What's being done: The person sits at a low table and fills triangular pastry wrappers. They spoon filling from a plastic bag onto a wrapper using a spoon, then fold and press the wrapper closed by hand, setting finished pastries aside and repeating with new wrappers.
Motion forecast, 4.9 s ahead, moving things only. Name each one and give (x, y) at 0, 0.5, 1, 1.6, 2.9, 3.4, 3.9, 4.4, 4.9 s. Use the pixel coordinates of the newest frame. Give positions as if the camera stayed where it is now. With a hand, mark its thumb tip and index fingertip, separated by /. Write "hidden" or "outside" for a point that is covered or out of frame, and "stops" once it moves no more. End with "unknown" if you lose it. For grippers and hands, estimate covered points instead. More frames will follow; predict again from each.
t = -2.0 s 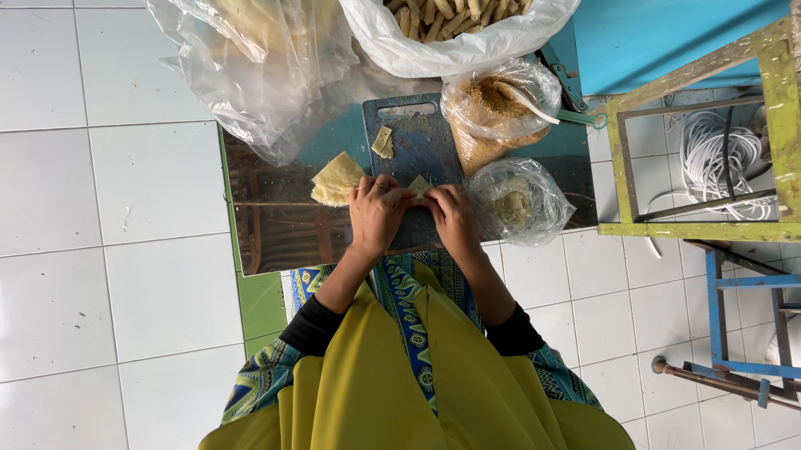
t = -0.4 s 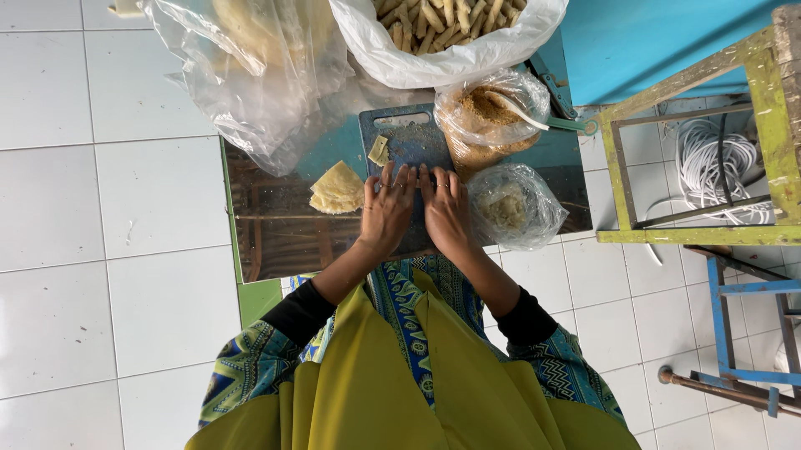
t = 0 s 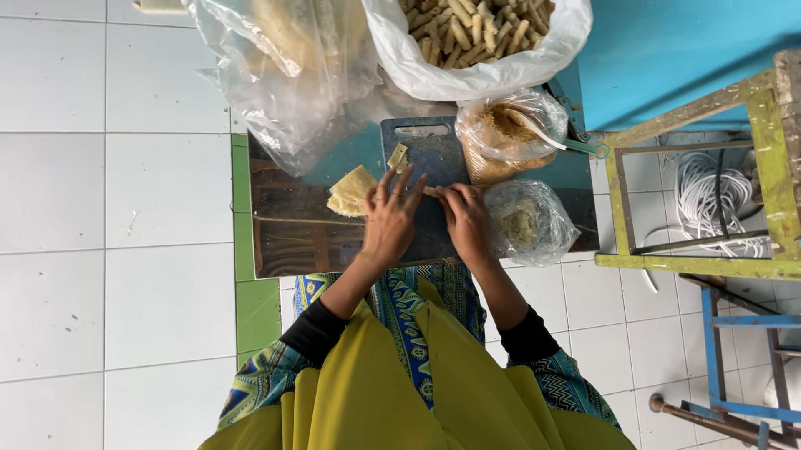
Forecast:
rolled pastry wrapper: (432, 191) (461, 141) hidden hidden hidden hidden hidden hidden hidden
small wrapper scrap: (398, 156) (398, 156) (398, 156) (398, 156) (398, 156) (405, 161) (429, 202) (421, 213) (421, 213)
triangular pastry wrapper: hidden (364, 187) (362, 187) (363, 185) (431, 208) stops
stack of triangular wrappers: (352, 193) (369, 194) (367, 196) (367, 208) (336, 196) stops
left hand: (406, 204)/(420, 178) (360, 195)/(340, 189) (353, 199)/(342, 183) (361, 199)/(347, 187) (398, 160)/(382, 151) (402, 157)/(396, 156) (421, 216)/(413, 202) (418, 218)/(404, 206) (493, 271)/(500, 254)
right hand: (443, 200)/(440, 187) (481, 150)/(483, 142) (393, 167)/(390, 158) (375, 198)/(374, 186) (442, 211)/(448, 187) (446, 201)/(448, 189) (432, 215)/(439, 199) (523, 230)/(519, 222) (522, 246)/(518, 227)

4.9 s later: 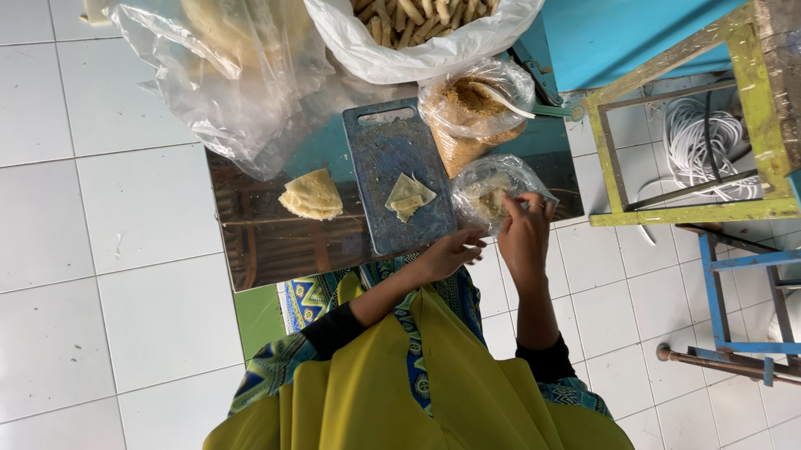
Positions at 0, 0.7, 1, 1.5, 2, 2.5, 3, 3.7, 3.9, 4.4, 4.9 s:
white plastic spoon: (502, 100) (502, 100) (502, 100) (502, 100) (502, 100) (502, 100) (503, 97) (500, 96) (494, 109) (435, 190) (429, 197)
left hand: (484, 249)/(489, 230) (489, 245)/(490, 238) (395, 205)/(383, 195) (401, 200)/(382, 187) (401, 200)/(384, 188) (401, 200)/(384, 189) (401, 202)/(386, 196) (409, 200)/(391, 186) (407, 203)/(392, 187) stops
right hand: (511, 219)/(505, 201) (499, 214)/(496, 205) (429, 198)/(414, 185) (438, 190)/(426, 184) (445, 193)/(405, 175) (452, 199)/(419, 178) (522, 113)/(534, 92) (526, 103)/(522, 100) (521, 121)/(517, 115) (461, 195)/(457, 188) (462, 208)/(454, 198)

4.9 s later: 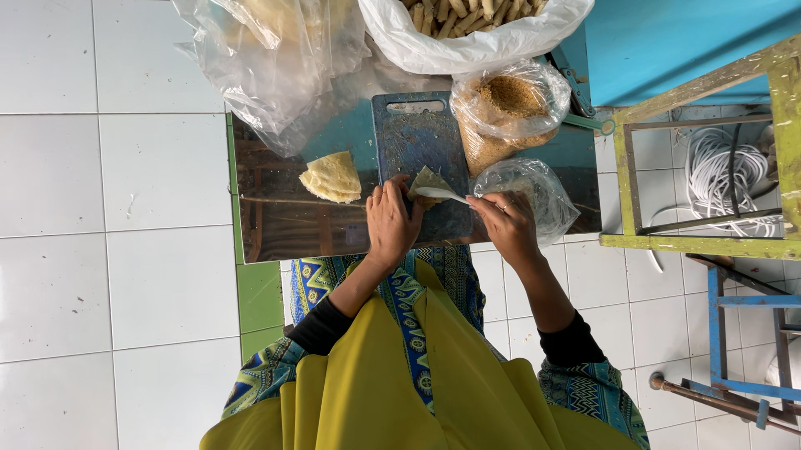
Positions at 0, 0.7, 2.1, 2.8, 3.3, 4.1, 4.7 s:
white plastic spoon: (446, 194) (527, 104) (447, 194) (531, 104) stops
left hand: (419, 201)/(406, 178) (419, 198)/(408, 178) (418, 206)/(404, 178) (418, 203)/(408, 181) (406, 208)/(410, 184) (420, 190)/(413, 188) (421, 202)/(421, 191)
right hand: (476, 209)/(470, 199) (546, 113)/(543, 107) (482, 206)/(472, 199) (497, 160)/(496, 144) (448, 185)/(452, 176) (434, 190)/(434, 180) (444, 196)/(439, 189)

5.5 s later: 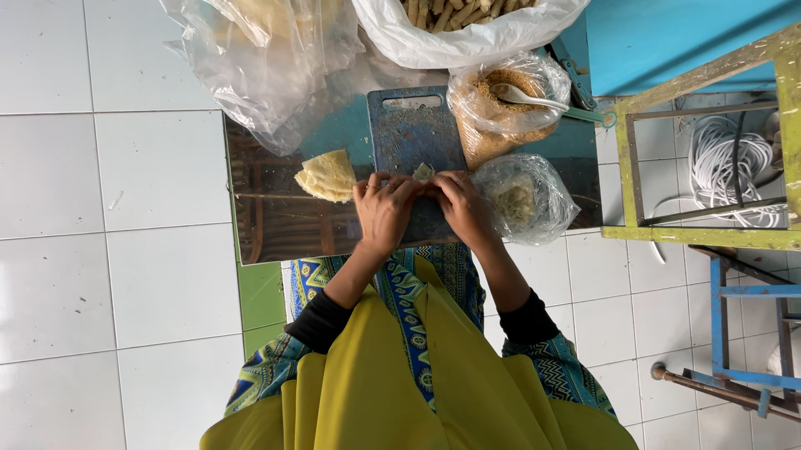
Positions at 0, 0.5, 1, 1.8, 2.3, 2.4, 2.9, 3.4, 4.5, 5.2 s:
triangular pastry wrapper: (423, 179) (424, 172) (428, 164) (505, 45) hidden hidden hidden hidden hidden hidden
triangular pastry wrapper: hidden hidden hidden (336, 170) (360, 169) (368, 165) (414, 177) (432, 180) (419, 184) (419, 184)
triangular pastry wrapper: hidden hidden hidden hidden hidden hidden hidden (388, 191) (390, 195) (368, 183)
left hand: (418, 188)/(416, 181) (419, 173)/(412, 169) (420, 161)/(405, 162) (314, 168)/(310, 163) (351, 171)/(343, 160) (350, 169)/(339, 158) (408, 194)/(395, 168) (378, 166)/(394, 164) (401, 206)/(395, 197) (401, 212)/(386, 187)
right hand: (436, 190)/(433, 181) (431, 173)/(434, 166) (433, 160)/(436, 150) (512, 64)/(522, 65) (364, 169)/(361, 159) (386, 156)/(376, 148) (414, 181)/(415, 177) (453, 165)/(451, 161) (423, 202)/(427, 199) (533, 227)/(522, 201)

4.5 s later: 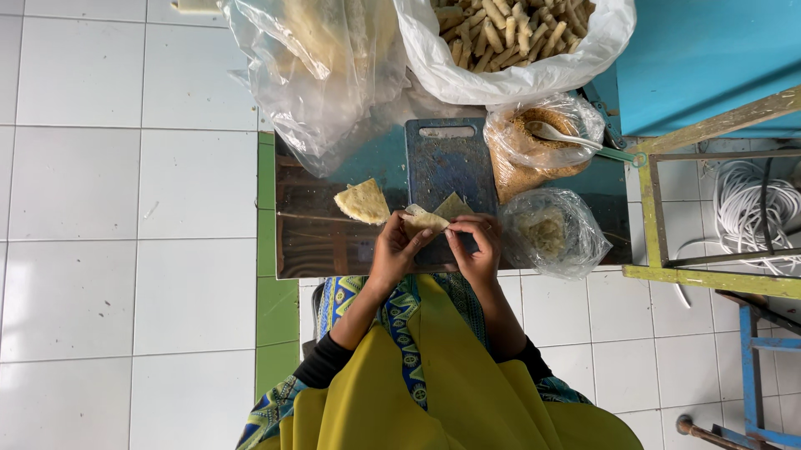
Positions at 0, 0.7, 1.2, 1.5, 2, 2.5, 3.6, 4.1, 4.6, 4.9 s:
triangular pastry wrapper: (424, 220) (404, 207) stops
left hand: (426, 232)/(420, 223) (426, 238)/(414, 213) (519, 256)/(519, 249) (518, 254)/(518, 248) (490, 282)/(490, 273) (432, 215)/(422, 203) stops
right hand: (448, 229)/(452, 226) (556, 260)/(546, 234) (546, 258)/(535, 229) (544, 245)/(533, 237) (505, 235)/(496, 224) (477, 223)/(458, 203) (481, 211)/(450, 181) (484, 212)/(451, 185) (481, 210)/(450, 182) (479, 220)/(445, 190)

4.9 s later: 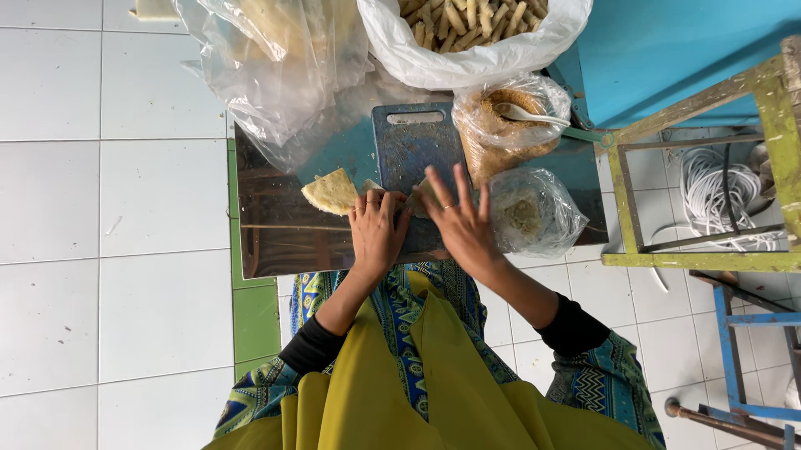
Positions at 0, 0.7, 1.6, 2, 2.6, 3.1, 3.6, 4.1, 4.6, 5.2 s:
white plastic spoon: (532, 117) (532, 117) (523, 112) (533, 112) (529, 116) (527, 118) (526, 118) (536, 114) (456, 198) (451, 204)
right hand: (457, 214)/(421, 186) (461, 235)/(460, 213) (537, 115)/(536, 109) (554, 113)/(552, 106) (547, 119)/(547, 112) (549, 126)/(548, 120) (549, 125)/(547, 119) (558, 117)/(556, 112) (481, 200)/(478, 193) (487, 215)/(477, 212)

